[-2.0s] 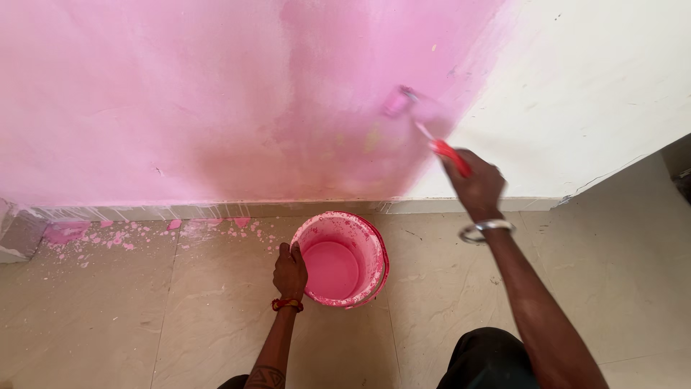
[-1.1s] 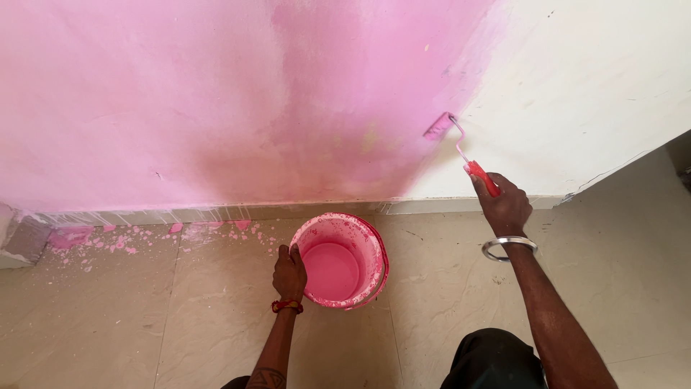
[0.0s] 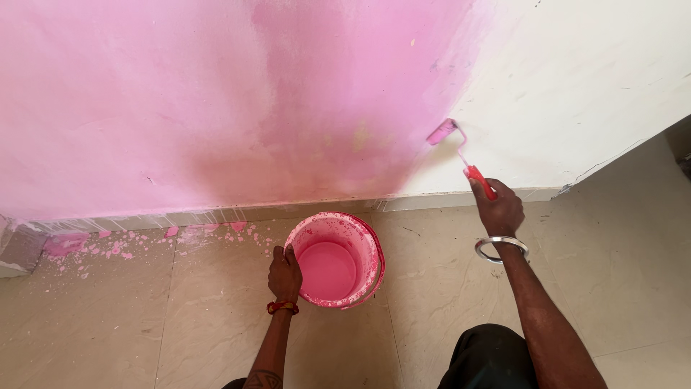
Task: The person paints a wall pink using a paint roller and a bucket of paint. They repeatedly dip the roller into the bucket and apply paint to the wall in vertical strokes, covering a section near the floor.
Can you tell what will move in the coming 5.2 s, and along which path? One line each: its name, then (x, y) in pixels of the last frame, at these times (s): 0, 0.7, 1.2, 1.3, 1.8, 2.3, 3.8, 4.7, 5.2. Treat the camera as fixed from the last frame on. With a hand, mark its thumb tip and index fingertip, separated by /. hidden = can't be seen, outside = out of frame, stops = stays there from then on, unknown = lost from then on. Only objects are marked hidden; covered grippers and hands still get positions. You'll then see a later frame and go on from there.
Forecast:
small paint roller with red handle: (462, 158) (455, 75) (422, 152) (426, 139) (448, 98) (427, 120) (402, 141) (384, 156) (409, 24)
right hand: (469, 180)/(480, 182) (458, 109)/(432, 117) (433, 171)/(416, 186) (437, 161)/(417, 173) (449, 130)/(428, 144) (434, 146)/(417, 160) (408, 165)/(399, 180) (392, 171)/(385, 188) (423, 28)/(396, 54)

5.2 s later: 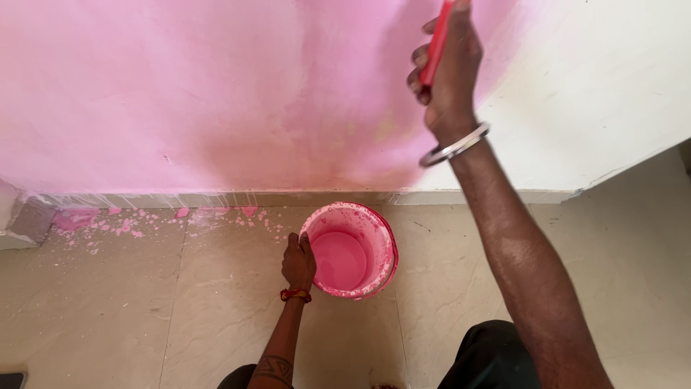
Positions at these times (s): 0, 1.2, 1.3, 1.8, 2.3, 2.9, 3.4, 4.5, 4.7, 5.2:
small paint roller with red handle: (445, 13) (403, 150) (403, 153) (484, 30) (409, 146) (434, 117) (397, 185) (396, 189) (401, 187) (383, 168)
right hand: (459, 18)/(426, 44) (406, 164)/(396, 188) (405, 168)/(399, 197) (480, 57)/(452, 90) (415, 160)/(404, 189) (433, 139)/(417, 158) (401, 190)/(396, 214) (399, 199)/(407, 197) (402, 194)/(409, 190) (398, 177)/(399, 163)

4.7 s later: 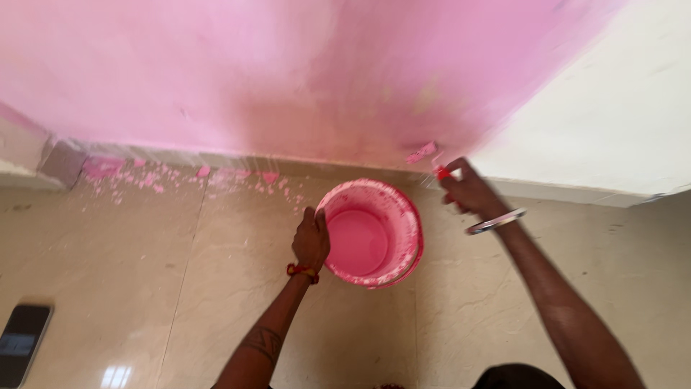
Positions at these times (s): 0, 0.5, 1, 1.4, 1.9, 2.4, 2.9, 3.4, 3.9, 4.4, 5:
small paint roller with red handle: (437, 169) (419, 146) (408, 119) (533, 86) (461, 78) (461, 54) outside outside (416, 37) (408, 69) (410, 32)
left hand: (321, 210)/(317, 219) (317, 204)/(314, 213) (328, 196)/(317, 199) (309, 198)/(301, 202) (290, 209)/(285, 220) (267, 233)/(263, 242) (317, 141)/(299, 146) outside/(464, 7) (399, 67)/(407, 96) (402, 92)/(405, 113) (399, 67)/(403, 94)
right hand: (438, 177)/(446, 173) (436, 157)/(438, 141) (423, 118)/(436, 114) (516, 127)/(503, 120) (442, 111)/(438, 108) (446, 90)/(430, 77) (499, 36)/(498, 13) (462, 10)/outside (399, 89)/(397, 68) (404, 107)/(398, 90) (402, 85)/(394, 71)

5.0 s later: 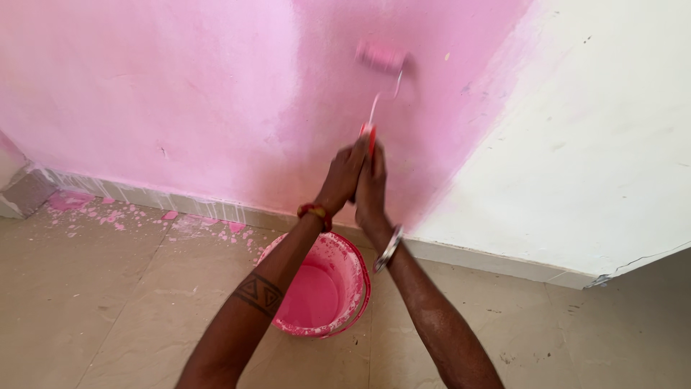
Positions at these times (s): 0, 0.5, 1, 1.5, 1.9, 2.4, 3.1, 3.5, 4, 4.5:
small paint roller with red handle: (373, 113) (371, 101) (353, 151) (360, 124) (363, 96) (355, 125) (328, 131) (342, 48) (314, 132) (328, 103)
left hand: (362, 137)/(367, 163) (357, 128)/(361, 162) (348, 159)/(350, 185) (354, 144)/(358, 165) (353, 123)/(358, 151) (354, 141)/(362, 161) (329, 143)/(329, 163) (333, 75)/(339, 106) (311, 140)/(310, 165) (323, 120)/(324, 129)
right hand: (365, 153)/(359, 143) (364, 145)/(352, 145) (350, 174)/(340, 171) (357, 158)/(350, 152) (360, 140)/(350, 136) (357, 157)/(362, 144) (362, 237)/(366, 243) (349, 250)/(361, 241) (340, 242)/(352, 236) (341, 249)/(342, 240)

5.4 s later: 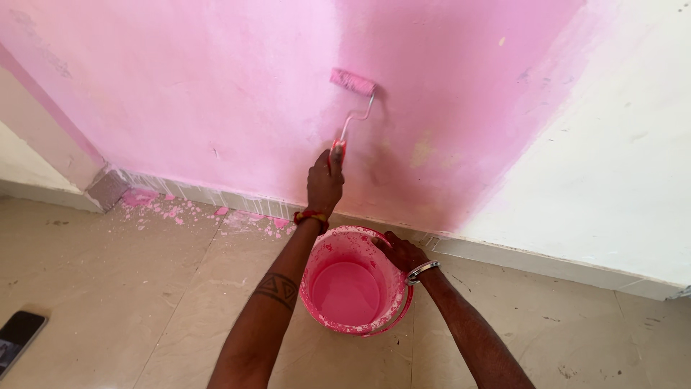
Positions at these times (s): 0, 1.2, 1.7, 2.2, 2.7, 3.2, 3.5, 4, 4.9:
small paint roller with red handle: (344, 132) (362, 46) (352, 95) (349, 127) (353, 155) (357, 194) (358, 192) (368, 189) (373, 191)
left hand: (340, 142)/(344, 161) (349, 72)/(362, 96) (347, 115)/(358, 137) (347, 141)/(355, 154) (350, 167)/(359, 193) (354, 199)/(369, 224) (356, 194)/(366, 223) (363, 194)/(374, 224) (371, 197)/(378, 223)
right hand: (374, 240)/(383, 238) (383, 249)/(368, 236) (371, 243)/(382, 239) (372, 241)/(384, 237) (384, 186)/(374, 185) (365, 208)/(356, 222) (365, 200)/(352, 211) (372, 200)/(359, 209) (380, 205)/(362, 209)

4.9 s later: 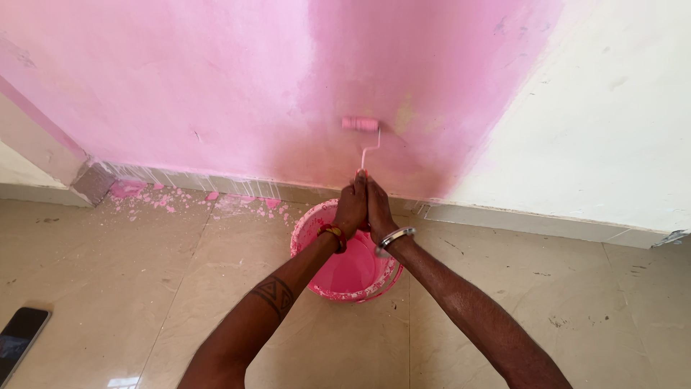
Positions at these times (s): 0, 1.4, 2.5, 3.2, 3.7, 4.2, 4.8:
small paint roller with red handle: (363, 164) (363, 160) (366, 173) (372, 170) (370, 175) (386, 160) (377, 171)
left hand: (361, 170)/(370, 196) (362, 162)/(370, 186) (364, 171)/(373, 199) (370, 179)/(375, 202) (369, 175)/(375, 201) (385, 170)/(388, 194) (374, 171)/(383, 200)
right hand: (370, 177)/(353, 183) (371, 169)/(355, 178) (373, 179)/(358, 191) (379, 183)/(361, 192) (378, 184)/(360, 195) (395, 172)/(371, 178) (385, 175)/(369, 189)

